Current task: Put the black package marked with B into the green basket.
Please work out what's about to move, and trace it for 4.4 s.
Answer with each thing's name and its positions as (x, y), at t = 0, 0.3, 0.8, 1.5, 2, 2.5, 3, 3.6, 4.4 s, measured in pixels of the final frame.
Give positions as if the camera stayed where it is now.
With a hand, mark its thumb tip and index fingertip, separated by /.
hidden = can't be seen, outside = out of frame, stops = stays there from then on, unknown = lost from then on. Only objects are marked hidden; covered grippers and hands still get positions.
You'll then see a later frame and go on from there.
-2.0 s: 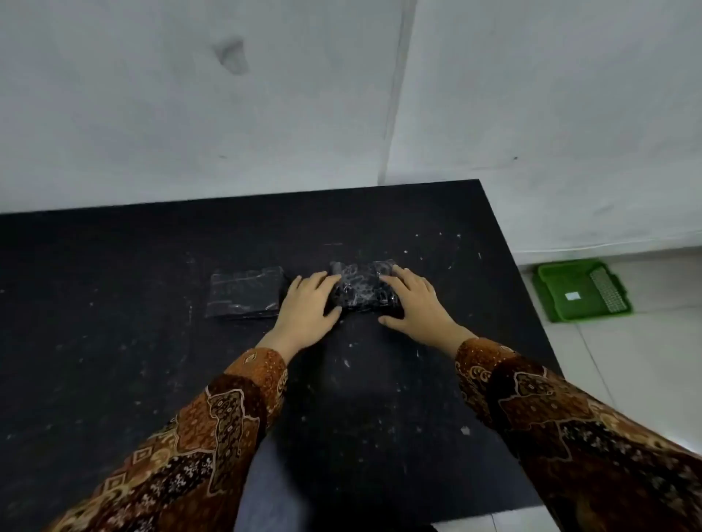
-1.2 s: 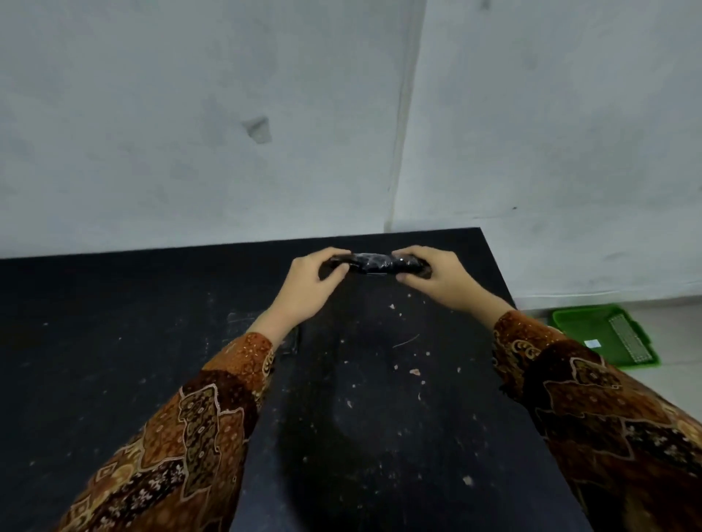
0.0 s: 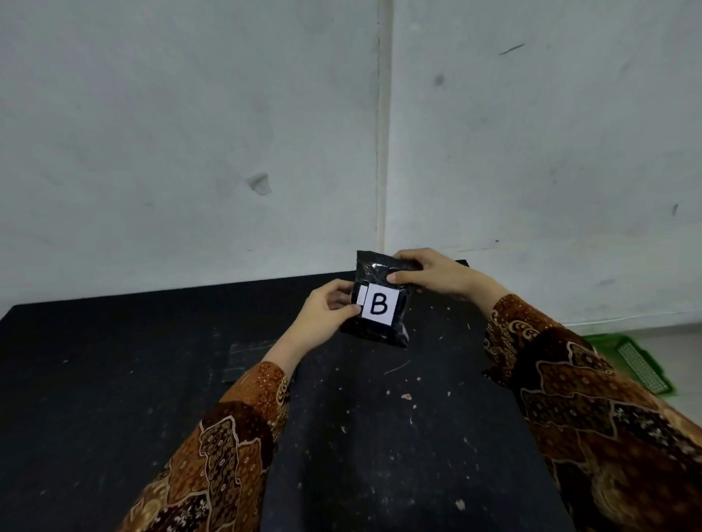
black pouch labeled B: (380, 299) (377, 293) (463, 334) outside outside outside (622, 373) (592, 373) (595, 372)
left hand: (360, 307)/(360, 288) (362, 311)/(357, 298) (387, 324)/(394, 316) outside outside (666, 338)/(664, 340) (588, 370)/(575, 358) (575, 373)/(568, 356) (695, 308)/(676, 302)
right hand: (385, 276)/(381, 271) (381, 288)/(381, 274) (469, 329)/(468, 318) outside outside outside (624, 369)/(621, 370) (596, 371)/(599, 369) outside

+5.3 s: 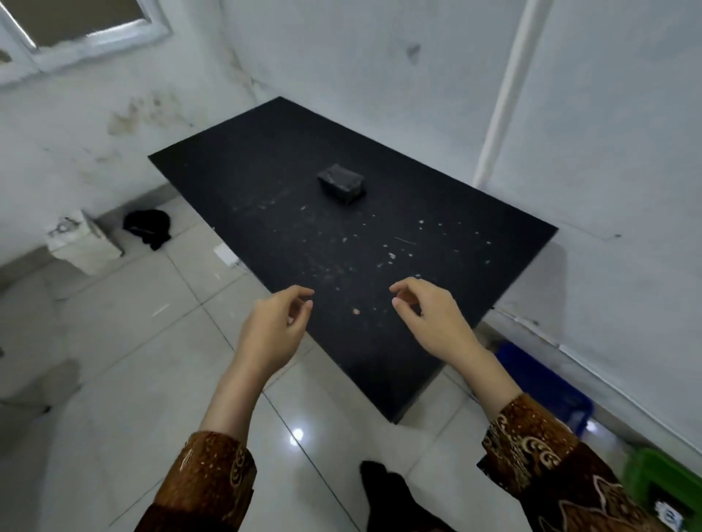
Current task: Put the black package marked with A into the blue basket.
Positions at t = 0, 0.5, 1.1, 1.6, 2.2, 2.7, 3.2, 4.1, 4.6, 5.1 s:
black box package labeled A: (341, 182) (341, 182) (338, 178) (341, 175) (339, 119) (335, 137) (342, 135) (368, 215) (481, 397) (623, 428)
left hand: (309, 300)/(313, 292) (268, 196)/(275, 199) (314, 176)/(327, 157) (319, 173)/(342, 157) (319, 85)/(334, 109) (315, 124)/(329, 121) (323, 123)/(337, 112) (360, 185)/(376, 180) (477, 354)/(496, 349) (617, 389)/(611, 386)
right hand: (394, 298)/(388, 289) (326, 191)/(329, 187) (335, 193)/(362, 169) (335, 181)/(360, 162) (339, 118)/(354, 118) (335, 136)/(357, 124) (332, 137)/(346, 137) (370, 215)/(387, 217) (502, 422)/(520, 424) (646, 447)/(668, 449)

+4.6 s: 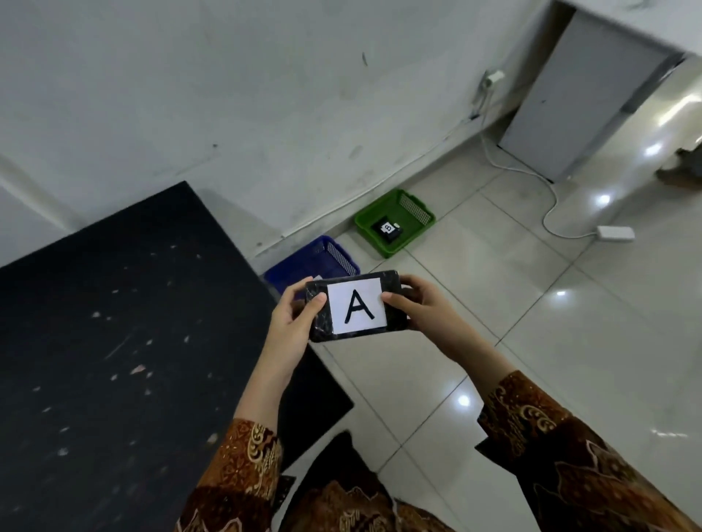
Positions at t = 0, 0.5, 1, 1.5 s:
black box package labeled A: (355, 305) (371, 215) (331, 250) (317, 278)
left hand: (322, 295)/(320, 277) (349, 210)/(343, 212) (323, 254)/(315, 255) (309, 281)/(306, 284)
right hand: (383, 294)/(381, 281) (386, 213)/(385, 203) (336, 243)/(336, 240) (328, 273)/(326, 271)

